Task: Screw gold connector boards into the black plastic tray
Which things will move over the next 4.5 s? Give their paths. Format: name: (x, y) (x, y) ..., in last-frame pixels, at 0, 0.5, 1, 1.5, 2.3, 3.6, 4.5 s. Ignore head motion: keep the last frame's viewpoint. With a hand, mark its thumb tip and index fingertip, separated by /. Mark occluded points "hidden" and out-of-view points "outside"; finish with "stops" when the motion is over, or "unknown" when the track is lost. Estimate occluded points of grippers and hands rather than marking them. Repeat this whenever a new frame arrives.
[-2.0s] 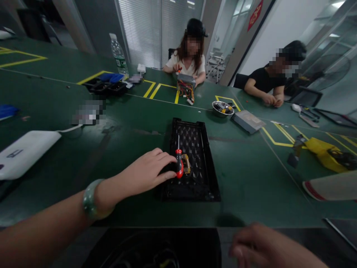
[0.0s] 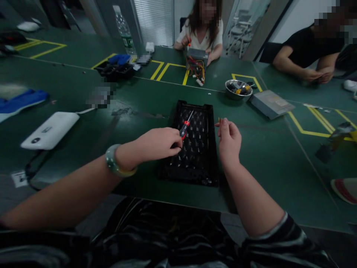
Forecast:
gold connector board: (218, 124) (215, 122) (194, 139) (179, 174) (193, 141) (179, 177) (178, 177)
left hand: (178, 149)/(179, 150) (186, 143)/(188, 128) (183, 136)/(187, 127) (183, 135)/(187, 128) (186, 146)/(182, 147) (183, 132)/(184, 142) (184, 134)/(185, 132)
right hand: (223, 119)/(217, 127) (217, 120)/(214, 129) (196, 138)/(194, 137) (182, 174)/(176, 174) (192, 145)/(199, 144) (182, 174)/(181, 175) (180, 176)/(177, 175)

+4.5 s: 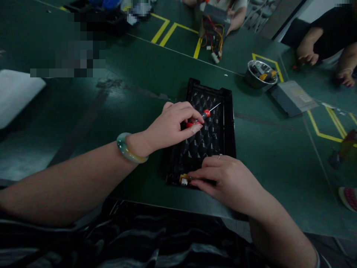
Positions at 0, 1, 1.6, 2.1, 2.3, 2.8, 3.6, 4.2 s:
red and black screwdriver: (203, 116) (212, 133) (329, 142) (279, 134) (291, 136) (268, 156) (253, 157) (257, 160)
left hand: (200, 126)/(201, 123) (207, 137)/(217, 130) (195, 123)/(200, 106) (195, 125)/(201, 117) (199, 130)/(204, 128) (201, 143)/(201, 150) (201, 143)/(200, 148) (196, 156)/(193, 160)
right hand: (194, 181)/(188, 178) (212, 138)/(213, 108) (329, 129)/(308, 126) (270, 125)/(263, 130) (284, 127)/(274, 131) (265, 151)/(246, 149) (247, 154)/(235, 152) (248, 156)/(235, 156)

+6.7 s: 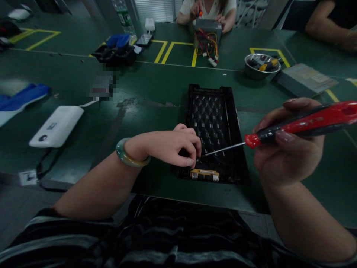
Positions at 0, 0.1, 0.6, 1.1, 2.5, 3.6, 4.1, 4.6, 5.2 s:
red and black screwdriver: (279, 132) (282, 128) (282, 123) (260, 124) (326, 139) (307, 147) (294, 144) (307, 150) (298, 147)
left hand: (194, 163)/(191, 169) (193, 163)/(192, 170) (196, 158)/(195, 163) (198, 132)/(199, 134) (210, 152)/(210, 151) (217, 171)/(219, 171) (217, 170)/(221, 168) (217, 170)/(218, 169) (217, 171)/(217, 169)
right hand: (277, 127)/(293, 109) (280, 124)/(295, 108) (280, 121)/(297, 103) (247, 124)/(271, 104) (327, 133)/(347, 112) (316, 151)/(303, 127) (281, 144)/(287, 125) (277, 153)/(303, 130) (266, 154)/(285, 129)

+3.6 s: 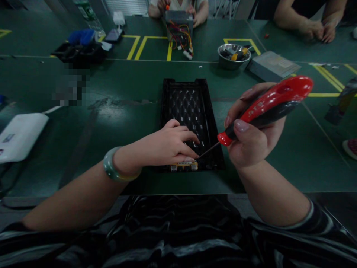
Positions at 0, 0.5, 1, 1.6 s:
red and black screwdriver: (248, 121) (241, 121) (244, 124) (239, 123)
right hand: (250, 123)/(247, 104) (228, 122)/(236, 104) (223, 131)/(241, 106) (216, 134)/(230, 107)

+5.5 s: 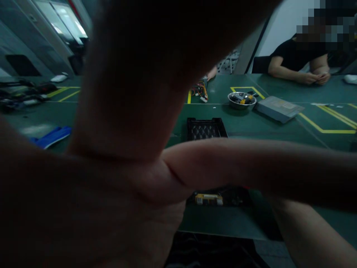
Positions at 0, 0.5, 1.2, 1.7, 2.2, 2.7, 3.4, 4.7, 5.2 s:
red and black screwdriver: hidden (264, 170) (265, 170) (290, 156) (251, 140) (261, 143) (282, 152) (289, 156) (300, 170)
right hand: (258, 178)/(255, 156) (261, 178)/(257, 156) (260, 179)/(257, 155) (296, 151)/(299, 138) (251, 137)/(260, 128) (278, 127)/(271, 128) (294, 138)/(293, 132) (299, 143)/(298, 135) (312, 165)/(306, 150)

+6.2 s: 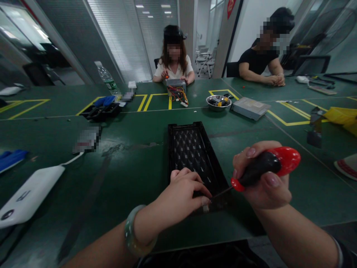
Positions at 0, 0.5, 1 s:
red and black screwdriver: (253, 173) (254, 172) (244, 167)
right hand: (264, 176)/(253, 157) (265, 173)/(252, 154) (259, 168)/(245, 152)

